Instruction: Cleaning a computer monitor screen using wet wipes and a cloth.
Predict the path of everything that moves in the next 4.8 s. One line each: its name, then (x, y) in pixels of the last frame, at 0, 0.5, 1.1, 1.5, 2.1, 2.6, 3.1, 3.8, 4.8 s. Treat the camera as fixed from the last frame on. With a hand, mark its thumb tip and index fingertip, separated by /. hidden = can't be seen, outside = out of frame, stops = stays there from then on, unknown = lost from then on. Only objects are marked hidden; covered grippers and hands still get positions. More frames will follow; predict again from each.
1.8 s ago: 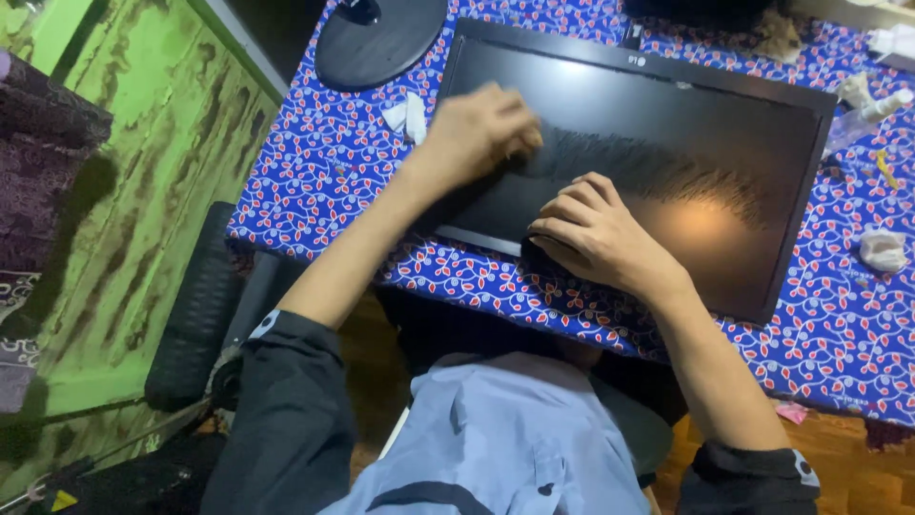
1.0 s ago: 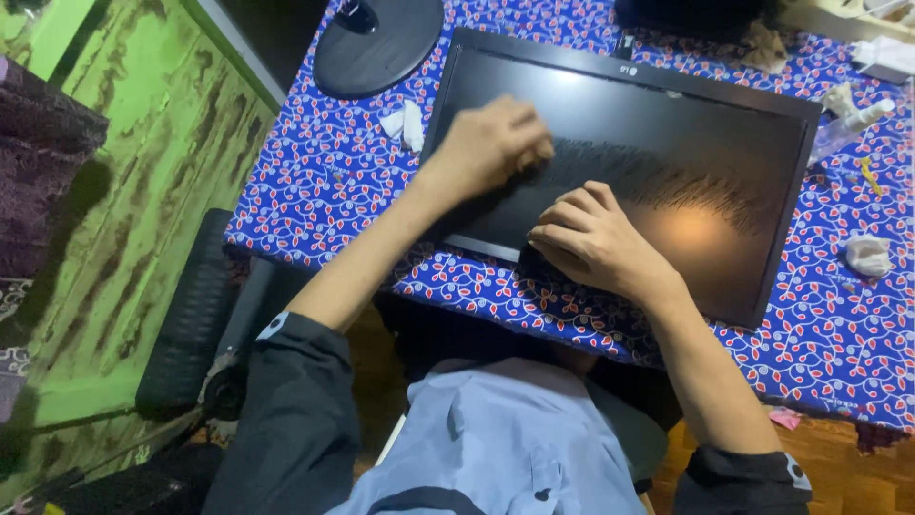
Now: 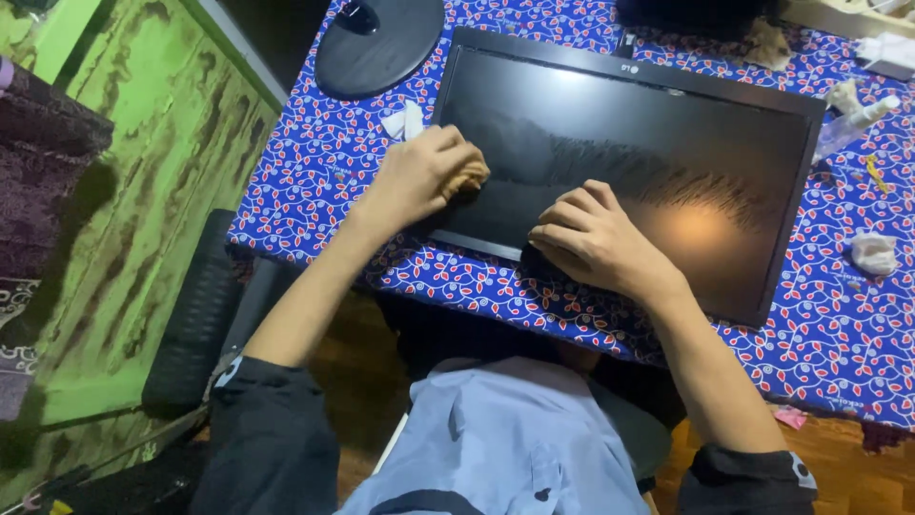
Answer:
tan cleaning cloth: (466, 176) (461, 127) (487, 142) (479, 104) (509, 130) (523, 121) (508, 100) (466, 102) (471, 138)
left hand: (465, 164)/(468, 147) (469, 135)/(470, 120) (475, 129)/(487, 108) (487, 112)/(489, 96) (518, 125)/(520, 109) (533, 113)/(532, 94) (525, 104)/(521, 89) (477, 113)/(477, 94) (478, 128)/(478, 108)

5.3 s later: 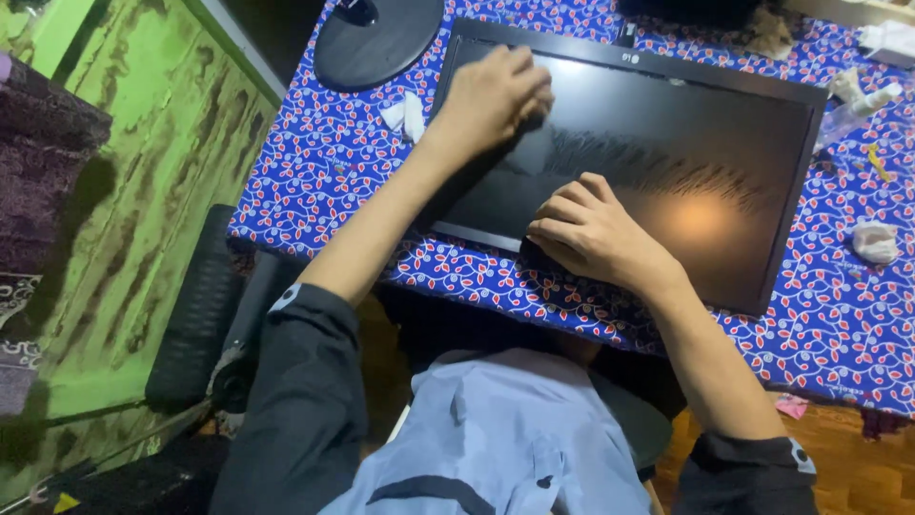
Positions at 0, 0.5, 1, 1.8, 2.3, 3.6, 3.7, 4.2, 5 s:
tan cleaning cloth: (533, 106) (547, 133) (537, 135) (516, 171) (494, 151) (447, 138) (459, 181) (450, 109) (532, 129)
left hand: (537, 113)/(541, 100) (548, 123)/(552, 104) (544, 123)/(544, 108) (521, 159)/(517, 141) (509, 152)/(505, 139) (457, 153)/(461, 134) (458, 168)/(462, 147) (454, 120)/(456, 96) (533, 112)/(531, 92)

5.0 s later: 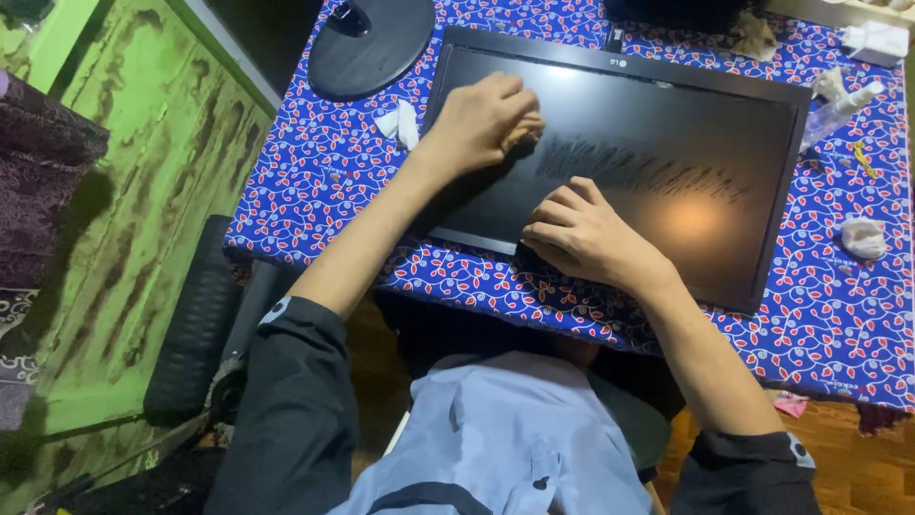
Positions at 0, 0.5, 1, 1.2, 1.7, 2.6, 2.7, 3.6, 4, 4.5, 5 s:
tan cleaning cloth: (523, 132) (491, 84) (477, 143) (448, 119) (459, 149) (582, 122) (571, 120) (464, 146) (468, 144) (466, 143) (464, 164)
left hand: (524, 115)/(521, 96) (501, 96)/(500, 75) (472, 129)/(473, 107) (455, 117)/(453, 99) (459, 140)/(456, 121) (549, 132)/(562, 71) (494, 77)/(514, 51) (390, 37)/(420, 24) (383, 39)/(426, 30) stops
right hand: (534, 250)/(525, 237) (532, 247)/(529, 234) (533, 249)/(526, 237) (531, 245)/(525, 233) (531, 242)/(527, 225) (586, 69)/(578, 54) (561, 71)/(557, 55) (434, 137)/(421, 124) (430, 130)/(416, 118) (431, 132)/(420, 120) (448, 162)/(417, 149)

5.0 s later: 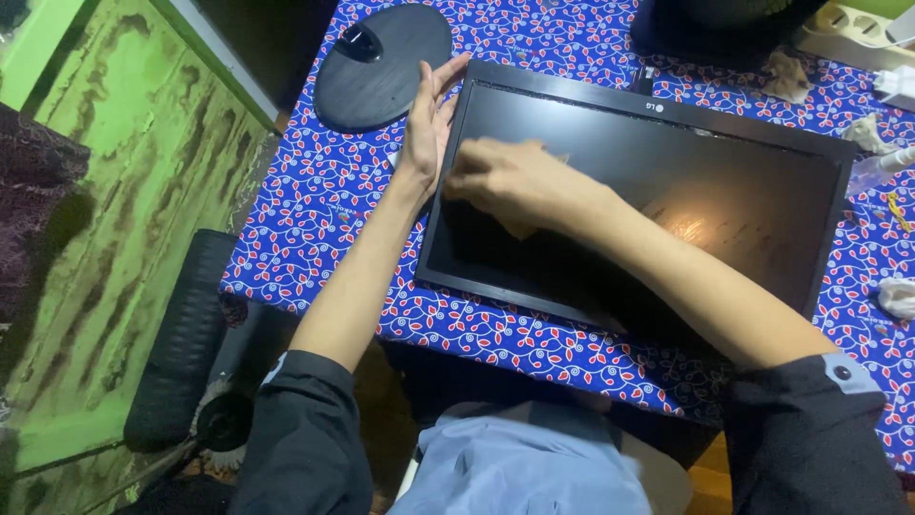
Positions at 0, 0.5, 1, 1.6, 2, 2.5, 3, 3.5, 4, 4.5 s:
tan cleaning cloth: (500, 205) (503, 197) (495, 225) (498, 218) (479, 177) (644, 163) (637, 185) (522, 165) (494, 173) (462, 164)
right hand: (483, 200)/(451, 185) (480, 188)/(458, 173) (465, 216)/(447, 205) (475, 220)/(447, 207) (491, 204)/(470, 181) (625, 144)/(591, 147) (633, 191)/(618, 159) (525, 192)/(526, 159) (509, 205)/(499, 180) (487, 182)/(465, 173)

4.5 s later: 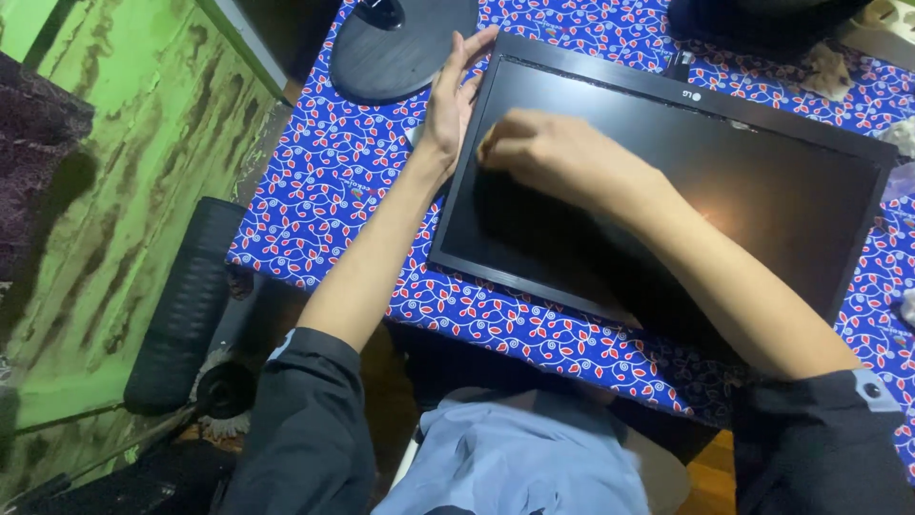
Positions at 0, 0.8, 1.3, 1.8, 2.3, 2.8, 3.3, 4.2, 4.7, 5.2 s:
tan cleaning cloth: (486, 147) (482, 139) (509, 106) (508, 122) (483, 163) (488, 182) (499, 171) (513, 163) (516, 172) (531, 189)
left hand: (453, 46)/(497, 31) (453, 45)/(497, 31) (456, 40)/(500, 27) (481, 56)/(515, 22) (478, 58)/(520, 30) (473, 59)/(522, 43) (474, 57)/(524, 48) (477, 58)/(524, 57) (483, 55)/(529, 63) (480, 54)/(529, 66)
right hand: (511, 167)/(489, 156) (505, 155)/(484, 148) (526, 142)/(498, 118) (528, 166)/(501, 137) (515, 198)/(479, 178) (518, 215)/(483, 196) (532, 204)/(498, 181) (538, 202)/(506, 178) (545, 203)/(513, 180) (557, 215)/(526, 195)

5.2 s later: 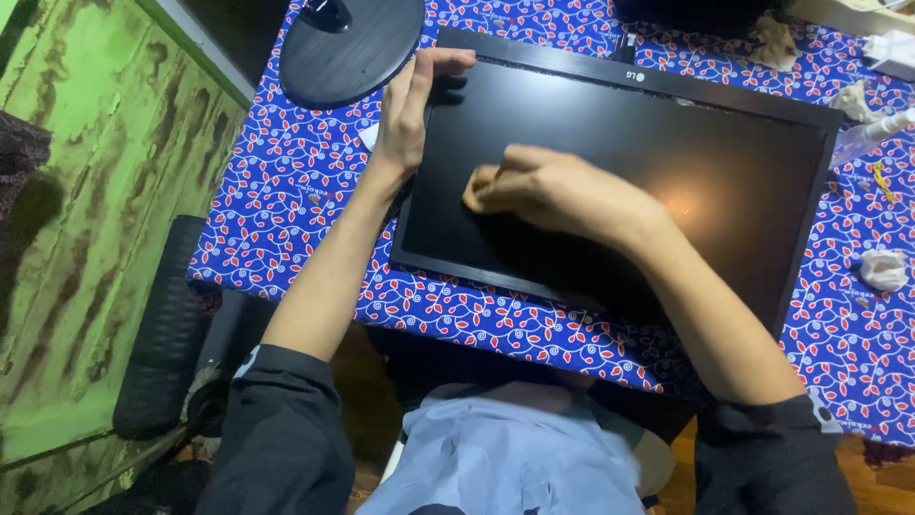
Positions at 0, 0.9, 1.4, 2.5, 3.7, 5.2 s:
tan cleaning cloth: (480, 186) (494, 195) (512, 209) (564, 182) (568, 180) (661, 200)
left hand: (410, 56)/(467, 62) (409, 60)/(466, 65) (415, 62)/(468, 67) (420, 63)/(473, 73) (415, 56)/(468, 71) (441, 52)/(480, 73)
right hand: (510, 210)/(476, 193) (515, 217)/(484, 198) (546, 231)/(503, 212) (589, 219)/(558, 191) (592, 227)/(559, 195) (663, 244)/(663, 204)

